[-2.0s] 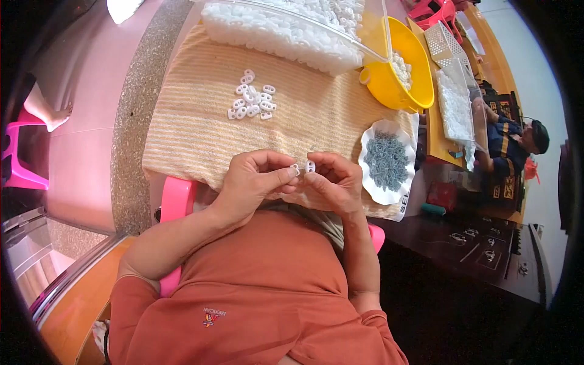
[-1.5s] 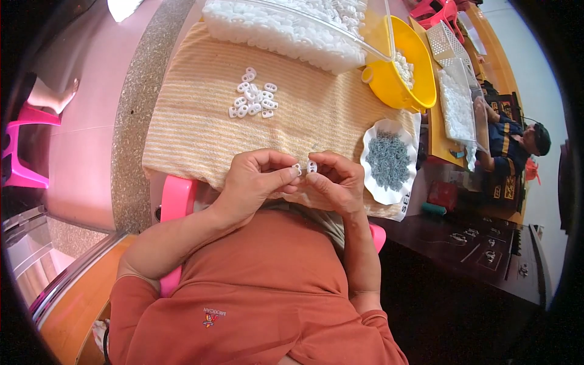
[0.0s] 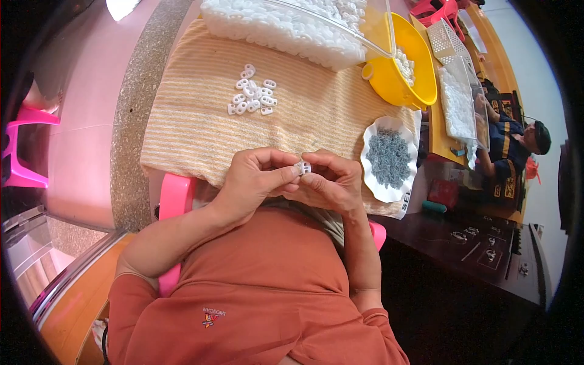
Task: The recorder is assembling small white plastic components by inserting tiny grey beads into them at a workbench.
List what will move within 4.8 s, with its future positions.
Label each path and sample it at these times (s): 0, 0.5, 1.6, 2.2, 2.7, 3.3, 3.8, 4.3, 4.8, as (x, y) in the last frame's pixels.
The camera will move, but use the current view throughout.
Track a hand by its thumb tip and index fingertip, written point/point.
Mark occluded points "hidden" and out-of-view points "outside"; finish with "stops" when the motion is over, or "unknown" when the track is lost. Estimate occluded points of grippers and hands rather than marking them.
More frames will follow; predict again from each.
small white plastic insert: (299, 168) (300, 170) (302, 172) (303, 181) (303, 178) hidden hidden hidden hidden
white oval plastic shell: (307, 168) (307, 170) (307, 172) (307, 181) (308, 179) (428, 117) hidden hidden hidden
left hand: (295, 168)/(298, 163) (297, 170)/(296, 164) (299, 172)/(295, 168) (298, 179)/(291, 176) (299, 179)/(295, 177) (299, 181)/(300, 179) (300, 180)/(301, 178) (306, 186)/(308, 186) (307, 186)/(309, 186)
right hand: (305, 178)/(303, 157) (306, 180)/(304, 159) (307, 183)/(304, 160) (303, 192)/(301, 171) (303, 193)/(309, 175) (429, 125)/(434, 122) (427, 86)/(431, 82) (288, 109)/(287, 99) (279, 105)/(280, 100)

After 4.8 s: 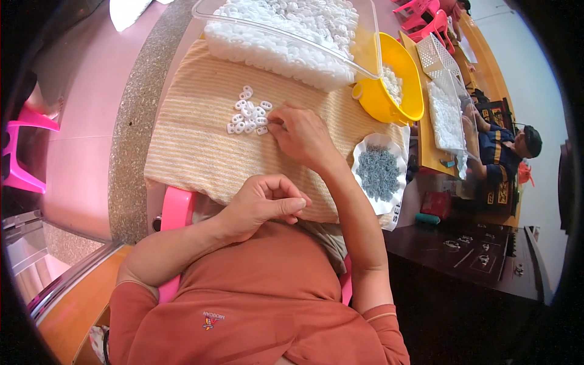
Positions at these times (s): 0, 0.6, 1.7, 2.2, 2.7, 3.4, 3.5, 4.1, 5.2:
left hand: (300, 200)/(302, 200) (290, 183)/(291, 182) (289, 184)/(288, 182) (290, 185)/(289, 182) (290, 185)/(288, 183) (287, 183)/(290, 177) stops
right hand: (275, 125)/(275, 120) (285, 129)/(286, 126) (318, 163)/(314, 155) (316, 165)/(310, 160) (313, 164)/(309, 160) (306, 181)/(304, 176) (305, 182)/(302, 177) (302, 185)/(298, 180) (301, 186)/(296, 186)

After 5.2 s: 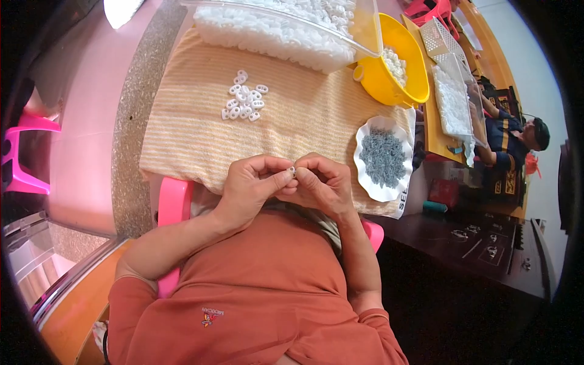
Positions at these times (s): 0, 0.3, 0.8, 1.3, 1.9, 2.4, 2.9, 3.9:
right hand: (300, 171)/(296, 172) (299, 172)/(296, 174) (301, 170)/(295, 175) (303, 170)/(296, 171) (301, 174)/(297, 174) (305, 169)/(298, 173) (301, 170)/(297, 175) (346, 129)/(340, 133)

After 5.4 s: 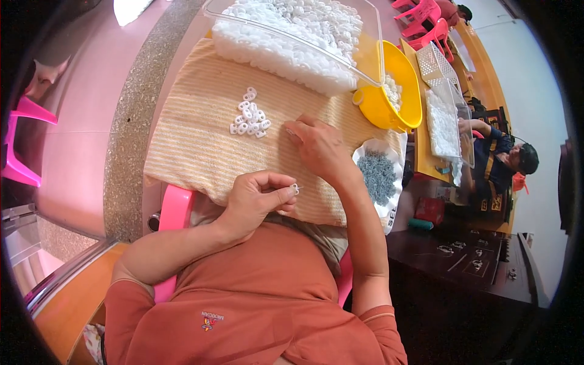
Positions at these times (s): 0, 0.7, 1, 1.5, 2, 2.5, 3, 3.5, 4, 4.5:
white oval plastic shell: hidden (310, 169) (307, 178) (307, 182) (307, 184) (307, 185) (303, 188) stops
right hand: (298, 134)/(293, 129) (309, 178)/(308, 162) (308, 186)/(305, 171) (308, 189)/(304, 174) (308, 190)/(303, 176) (309, 194)/(304, 175) (305, 195)/(301, 179) stops

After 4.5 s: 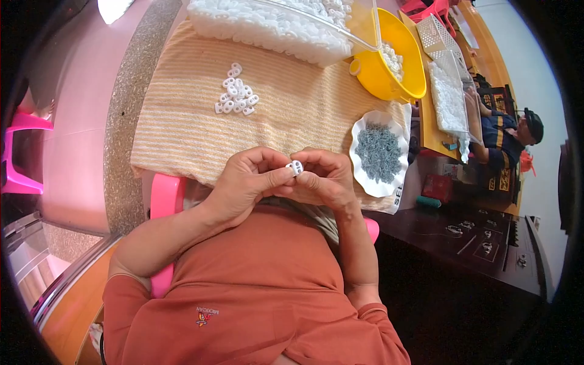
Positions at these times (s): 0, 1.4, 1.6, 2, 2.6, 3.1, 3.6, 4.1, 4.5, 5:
white oval plastic shell: (297, 168) (302, 168) (331, 146) (383, 122) (385, 126) (412, 125) hidden hidden hidden hidden
right hand: (300, 178)/(293, 158) (301, 175)/(302, 164) (327, 152)/(329, 140) (381, 129)/(387, 119) (382, 130)/(391, 119) (409, 130)/(420, 122) (425, 70)/(433, 65) (306, 109)/(306, 99) (266, 110)/(261, 98) (269, 109)/(269, 102)

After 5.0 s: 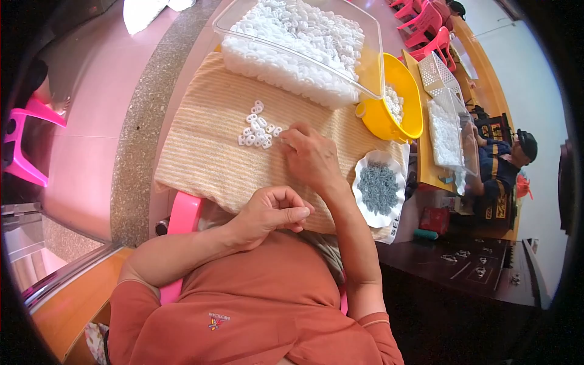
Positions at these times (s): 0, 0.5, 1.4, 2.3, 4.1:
white oval plastic shell: (266, 144) (269, 145) (297, 187) (302, 194) hidden
white oval plastic shell: (276, 131) (280, 136) (286, 144) stops
left hand: (304, 211)/(303, 210) (304, 211)/(303, 208) (291, 188)/(293, 187) (289, 192)/(297, 193) (293, 201)/(295, 194)
right hand: (285, 145)/(285, 139) (273, 148)/(277, 144) (302, 193)/(304, 191) (299, 206)/(305, 201) (369, 201)/(372, 200)

